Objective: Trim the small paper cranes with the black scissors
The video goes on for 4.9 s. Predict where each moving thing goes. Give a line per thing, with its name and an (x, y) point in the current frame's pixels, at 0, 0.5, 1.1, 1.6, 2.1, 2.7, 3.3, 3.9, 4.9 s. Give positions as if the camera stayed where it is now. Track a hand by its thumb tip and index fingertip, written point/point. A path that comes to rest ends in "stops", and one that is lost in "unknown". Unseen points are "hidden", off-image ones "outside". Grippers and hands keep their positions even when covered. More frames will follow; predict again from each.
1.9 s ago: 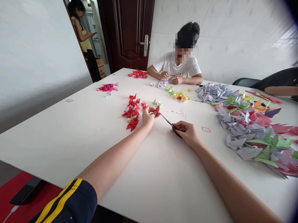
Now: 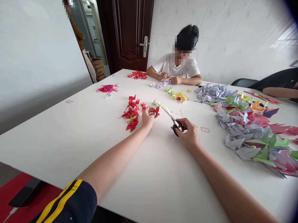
black-handled scissors: (174, 121) (172, 124) (172, 124) (176, 124) (181, 120) (179, 123) (179, 122) (183, 109) (179, 124)
small red paper crane: (156, 111) (156, 112) (156, 111) (159, 109) (168, 104) (170, 108) (168, 108) (177, 97) (196, 96)
left hand: (155, 112)/(155, 110) (155, 114)/(154, 110) (155, 113)/(155, 110) (150, 106)/(151, 108) (148, 106)/(150, 109) (158, 111)/(158, 113) (159, 113)/(160, 115) (158, 113)/(159, 115) (148, 114)/(147, 108)
right hand: (174, 127)/(176, 122) (173, 129)/(173, 125) (173, 128)/(173, 124) (176, 128)/(175, 124) (180, 124)/(180, 123) (177, 125)/(179, 124) (178, 125)/(181, 125) (181, 110)/(185, 111) (176, 128)/(180, 128)

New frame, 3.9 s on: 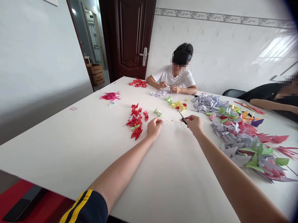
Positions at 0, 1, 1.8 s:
black-handled scissors: (183, 118) (181, 133) (176, 136)
small red paper crane: (178, 108) (196, 108) (196, 108)
small red paper crane: (146, 115) (147, 114) (159, 122)
left hand: (161, 122)/(162, 123) (151, 122)/(150, 116) (157, 126)/(159, 122)
right hand: (181, 119)/(185, 120) (179, 137)/(182, 136) (176, 141)/(177, 141)

